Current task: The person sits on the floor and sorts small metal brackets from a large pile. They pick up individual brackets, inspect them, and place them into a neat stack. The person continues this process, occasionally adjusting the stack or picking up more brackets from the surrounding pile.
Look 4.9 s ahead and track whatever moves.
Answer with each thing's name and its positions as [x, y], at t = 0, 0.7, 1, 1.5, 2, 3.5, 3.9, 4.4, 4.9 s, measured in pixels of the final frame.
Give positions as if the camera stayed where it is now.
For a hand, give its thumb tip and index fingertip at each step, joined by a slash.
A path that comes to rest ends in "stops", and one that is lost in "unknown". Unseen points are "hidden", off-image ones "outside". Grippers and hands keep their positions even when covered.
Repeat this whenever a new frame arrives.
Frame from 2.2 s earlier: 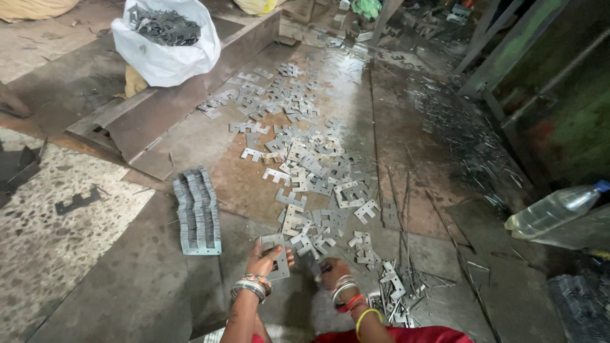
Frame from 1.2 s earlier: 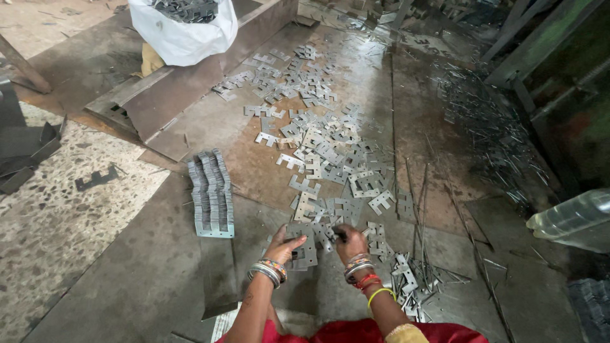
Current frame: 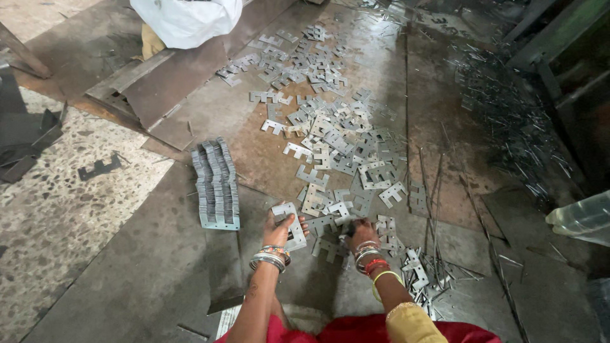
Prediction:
small stack of E-shaped metal brackets: [289, 227] [289, 230] [293, 232] [288, 233] [287, 236] [292, 232] [292, 227] [296, 237] [298, 239]
E-shaped metal bracket: [330, 249] [330, 249] [330, 249] hidden hidden [318, 246] [308, 239] hidden hidden
dark grey E-shaped metal bracket: hidden [341, 202] [341, 202] [341, 202] [341, 202] [341, 202] [341, 202] [345, 208] [340, 235]
left hand: [293, 216]/[284, 203] [293, 218]/[286, 207] [274, 206]/[294, 209] [277, 207]/[295, 210] [275, 205]/[299, 212] [308, 231]/[300, 222] [298, 237]/[278, 219] [304, 241]/[278, 225] [304, 241]/[293, 234]
right hand: [346, 239]/[354, 222] [343, 221]/[348, 211] [333, 245]/[335, 226] [337, 237]/[336, 222] [352, 242]/[360, 236] [335, 243]/[329, 233] [346, 226]/[360, 216] [345, 222]/[355, 216] [347, 251]/[351, 246]

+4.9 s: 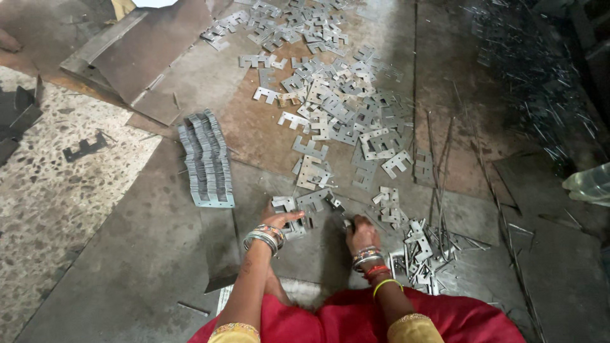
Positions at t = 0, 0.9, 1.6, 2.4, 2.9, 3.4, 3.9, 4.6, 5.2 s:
small stack of E-shaped metal brackets: [289, 215] [297, 220] [295, 219] [291, 215] [271, 224] stops
dark grey E-shaped metal bracket: [338, 210] [321, 220] [318, 221] [331, 205] [355, 211] [342, 222] [344, 209] [329, 224] [345, 200]
left hand: [304, 215]/[293, 208] [312, 216]/[282, 201] [309, 219]/[289, 204] [306, 217]/[286, 200] [301, 207]/[268, 178] [304, 237]/[300, 212] [321, 217]/[316, 220] stops
right hand: [348, 225]/[353, 220] [325, 233]/[330, 229] [328, 233]/[331, 226] [336, 229]/[342, 227] [352, 233]/[359, 230] [346, 240]/[355, 237] [353, 234]/[355, 227] [341, 239]/[344, 232] [349, 236]/[352, 234]

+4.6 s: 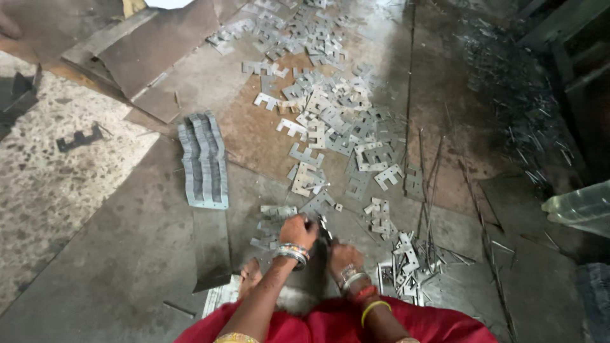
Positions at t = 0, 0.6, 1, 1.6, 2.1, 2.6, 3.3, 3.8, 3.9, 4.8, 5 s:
dark grey E-shaped metal bracket: [325, 230] [339, 206] [349, 210] [328, 232] [337, 230] [342, 217] [336, 215] [345, 210] [356, 187] [338, 220] [347, 215]
right hand: [334, 246]/[337, 239] [342, 243]/[346, 242] [344, 241]/[346, 240] [339, 244]/[341, 243] [342, 244]/[345, 241] [343, 245]/[344, 238] [342, 243]/[345, 237] [346, 232]/[348, 222] [356, 223]/[360, 214] [342, 242]/[346, 236] [350, 237]/[352, 229]

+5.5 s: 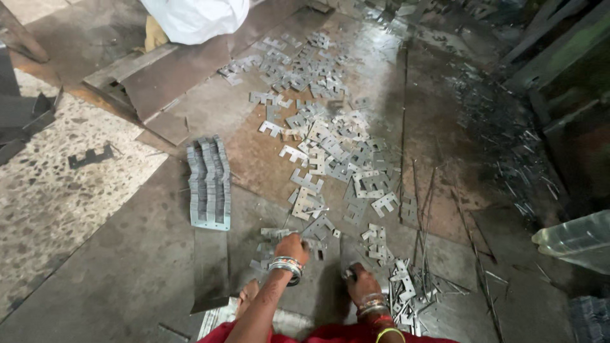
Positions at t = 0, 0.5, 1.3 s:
dark grey E-shaped metal bracket: [349, 270] [350, 251] [346, 248]
left hand: [307, 243]/[299, 242] [286, 228]/[282, 227] [305, 210]/[305, 204]

